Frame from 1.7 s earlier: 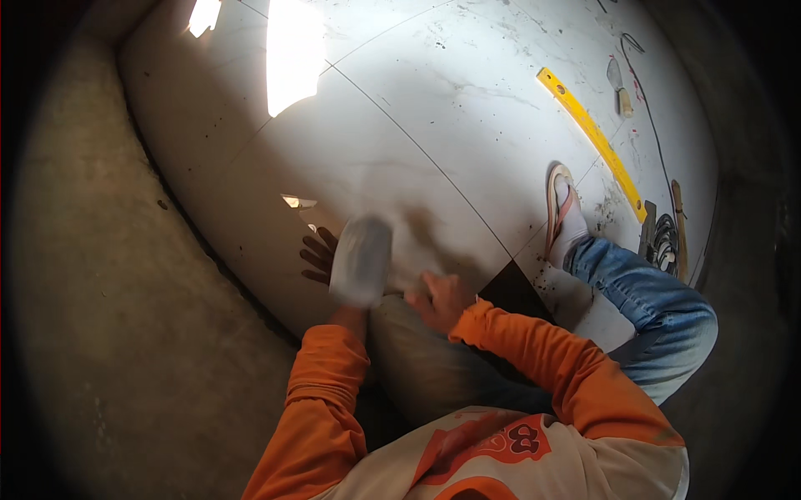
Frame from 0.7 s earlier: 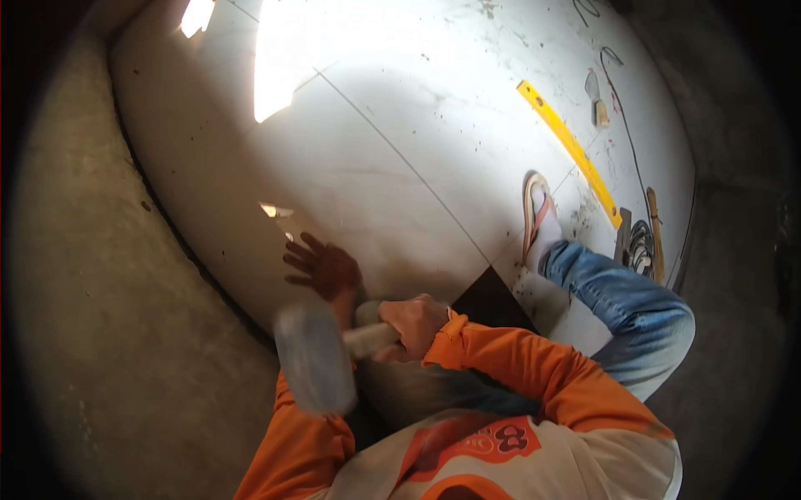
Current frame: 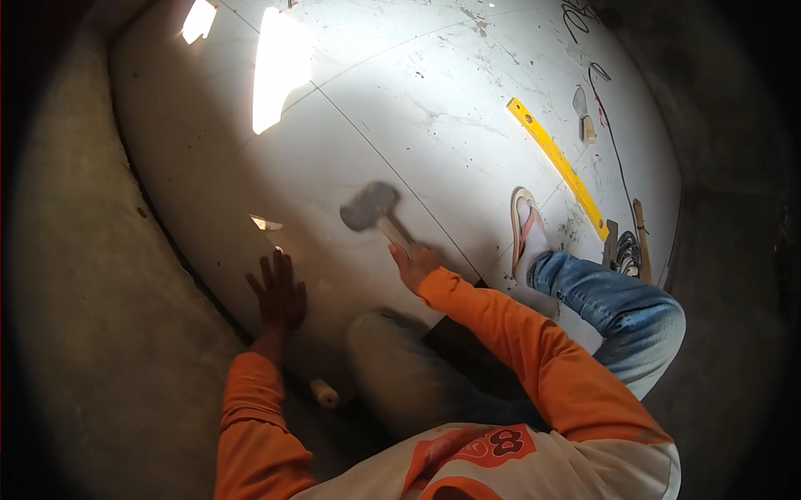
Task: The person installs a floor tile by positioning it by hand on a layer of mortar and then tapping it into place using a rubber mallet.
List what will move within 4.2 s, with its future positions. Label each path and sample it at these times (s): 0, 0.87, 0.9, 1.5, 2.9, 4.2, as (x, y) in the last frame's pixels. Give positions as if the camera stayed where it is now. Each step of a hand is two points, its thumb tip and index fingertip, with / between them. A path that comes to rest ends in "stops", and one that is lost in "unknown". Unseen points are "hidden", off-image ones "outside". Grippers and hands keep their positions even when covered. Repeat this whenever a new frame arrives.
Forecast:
rubber mallet with wooden handle: (380, 220) (279, 355) (303, 358) (314, 228) (315, 253) (417, 264)
left hand: (304, 284)/(288, 256) (287, 284)/(266, 267) (286, 280)/(264, 263) (289, 279)/(263, 262) (290, 284)/(264, 269) (255, 169)/(224, 163)
right hand: (388, 251)/(410, 259) (344, 246)/(372, 260) (351, 256)/(380, 269) (347, 257)/(371, 255) (363, 283)/(383, 285) (422, 289)/(436, 286)

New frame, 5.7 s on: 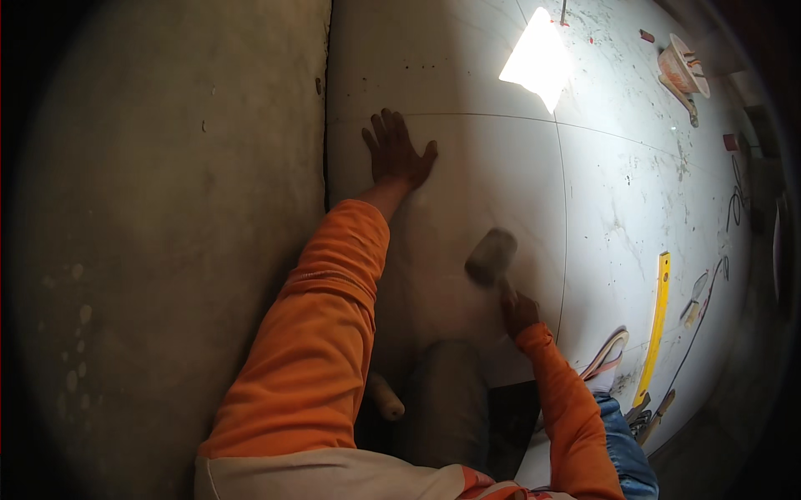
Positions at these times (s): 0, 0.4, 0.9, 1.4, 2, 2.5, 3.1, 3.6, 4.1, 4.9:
rubber mallet with wooden handle: (498, 269) (501, 239) (499, 261) (588, 252) (561, 234) (462, 246) (486, 226) (416, 270) (427, 293) (425, 298)
left hand: (425, 144)/(388, 113) (416, 143)/(378, 113) (424, 146)/(402, 114) (381, 137)/(350, 113) (384, 143)/(348, 121) (373, 141)/(337, 121) (382, 140)/(345, 118) (386, 159)/(350, 137) (375, 140)/(338, 119) (375, 144)/(344, 121)
right hand: (492, 289)/(498, 291) (491, 280)/(495, 286) (495, 292)/(501, 300) (519, 282)/(522, 284) (524, 283)/(508, 295) (473, 299)/(484, 288) (468, 281)/(468, 297) (460, 303)/(472, 296) (455, 295)/(468, 301) (458, 309)/(472, 315)

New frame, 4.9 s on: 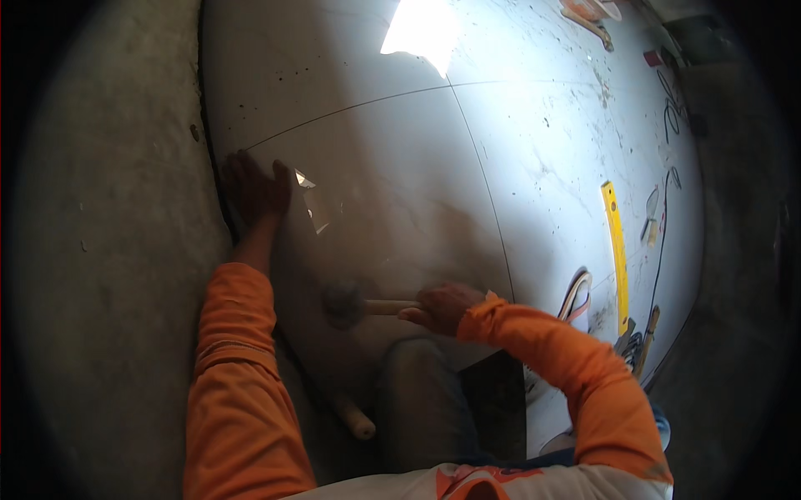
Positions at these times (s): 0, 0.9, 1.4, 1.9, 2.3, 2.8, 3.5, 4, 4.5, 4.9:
rubber mallet with wooden handle: (363, 306) (449, 281) (454, 170) (382, 199) (354, 173) (334, 192) (423, 208) (463, 209) (469, 215) (396, 231)
left hand: (275, 163)/(239, 149) (454, 121)/(435, 85) (279, 210)/(241, 195) unknown
right hand: (398, 309)/(417, 308) (457, 310)/(458, 324) (456, 226)/(449, 252) (374, 245)/(386, 251) (374, 244)/(382, 257) (367, 237)/(373, 252) (402, 242)/(395, 249) (399, 271)/(409, 271) (403, 287)/(417, 292) (415, 279)/(431, 283)

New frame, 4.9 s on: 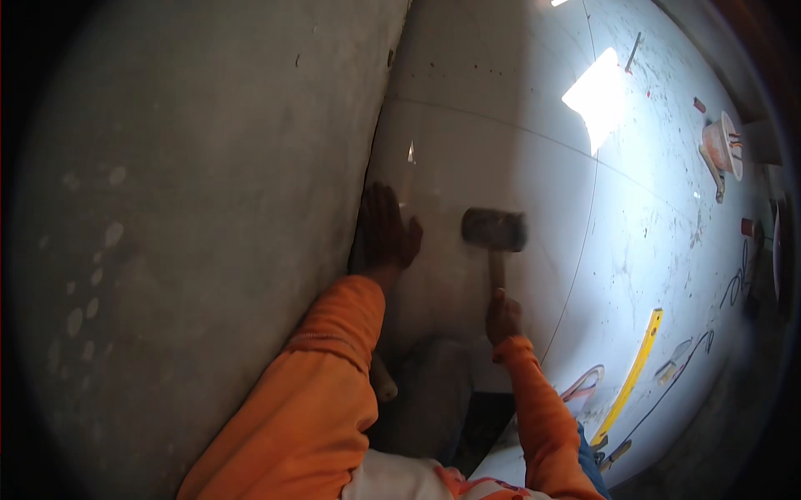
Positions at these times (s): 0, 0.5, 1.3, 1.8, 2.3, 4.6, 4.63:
rubber mallet with wooden handle: (496, 247) (492, 274) (482, 266) (484, 266) (492, 265) (495, 295) (495, 297)
left hand: (414, 216)/(386, 184) (442, 165)/(424, 127) (529, 161)/(520, 125) (595, 195)/(598, 166) (478, 150)/(474, 114) (490, 155)/(497, 123) (491, 156)/(498, 124)
right hand: (489, 295)/(494, 306) (490, 308)/(481, 321) (479, 304)/(470, 326) (475, 305)/(462, 318) (487, 303)/(478, 322) (491, 322)/(487, 327) (493, 327)/(487, 331)

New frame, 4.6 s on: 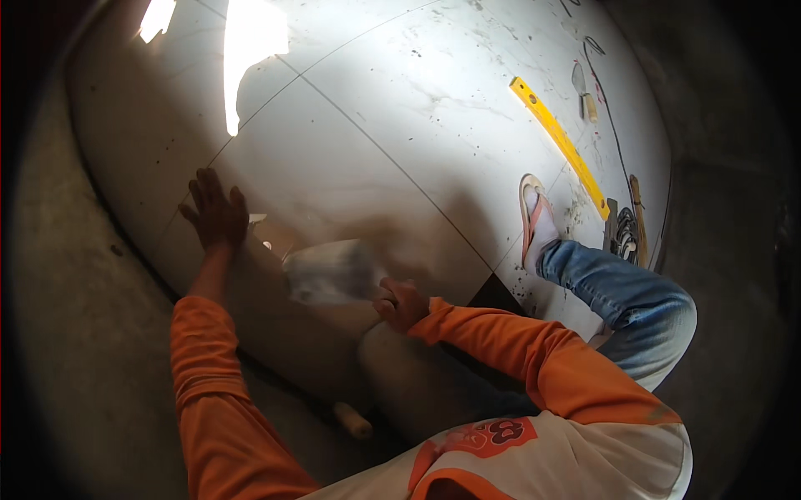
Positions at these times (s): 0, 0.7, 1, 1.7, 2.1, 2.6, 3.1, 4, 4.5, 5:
rubber mallet with wooden handle: (345, 278) (280, 275) (363, 261) (403, 243) (343, 237) (339, 245) (355, 231) (361, 264) (352, 271) (351, 266)
left hand: (234, 192)/(210, 170) (222, 210)/(200, 187) (237, 184)/(209, 164) (240, 190)/(211, 172) (233, 193)/(205, 175) (232, 190)/(193, 184) (236, 192)/(199, 184) (221, 192)/(186, 186) (158, 232)/(143, 265) (318, 90)/(281, 91)
right hand: (368, 301)/(378, 300) (332, 310)/(352, 306) (379, 291)/(385, 286) (392, 293)/(398, 283) (381, 271)/(393, 272) (393, 290)/(401, 285) (393, 271)/(398, 267) (387, 291)/(407, 299) (381, 300)/(394, 305) (378, 298)/(386, 302)

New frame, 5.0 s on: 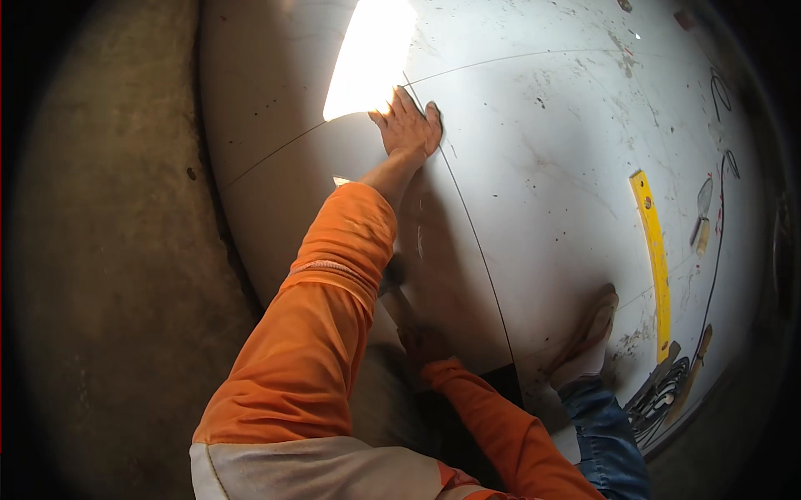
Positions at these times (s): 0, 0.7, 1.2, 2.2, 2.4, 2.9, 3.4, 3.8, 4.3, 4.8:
rubber mallet with wooden handle: (394, 287) (382, 286) (392, 287) (403, 282) (396, 286) (388, 302) (353, 301) (338, 369) (315, 319) (307, 299)
trowel with pale wooden handle: (304, 414) (304, 414) (304, 414) (304, 414) (304, 414) (309, 378) (316, 372) (317, 374) (318, 377) (327, 368)
left hand: (431, 105)/(396, 91) (506, 330)/(491, 293) (514, 418)/(518, 393) (384, 441)/(375, 424) (349, 422)/(339, 408) (324, 364)/(314, 362) (329, 359)/(314, 362) (323, 360)/(310, 364) (331, 364)/(317, 365) (340, 358)/(323, 361)
right hand: (399, 330)/(409, 335) (389, 331)/(401, 337) (397, 353)/(413, 354) (428, 338)/(446, 325) (412, 343)/(435, 330) (405, 342)/(420, 329) (402, 352)/(428, 344) (375, 393)/(402, 367) (362, 351)/(397, 344) (362, 358)/(394, 347)

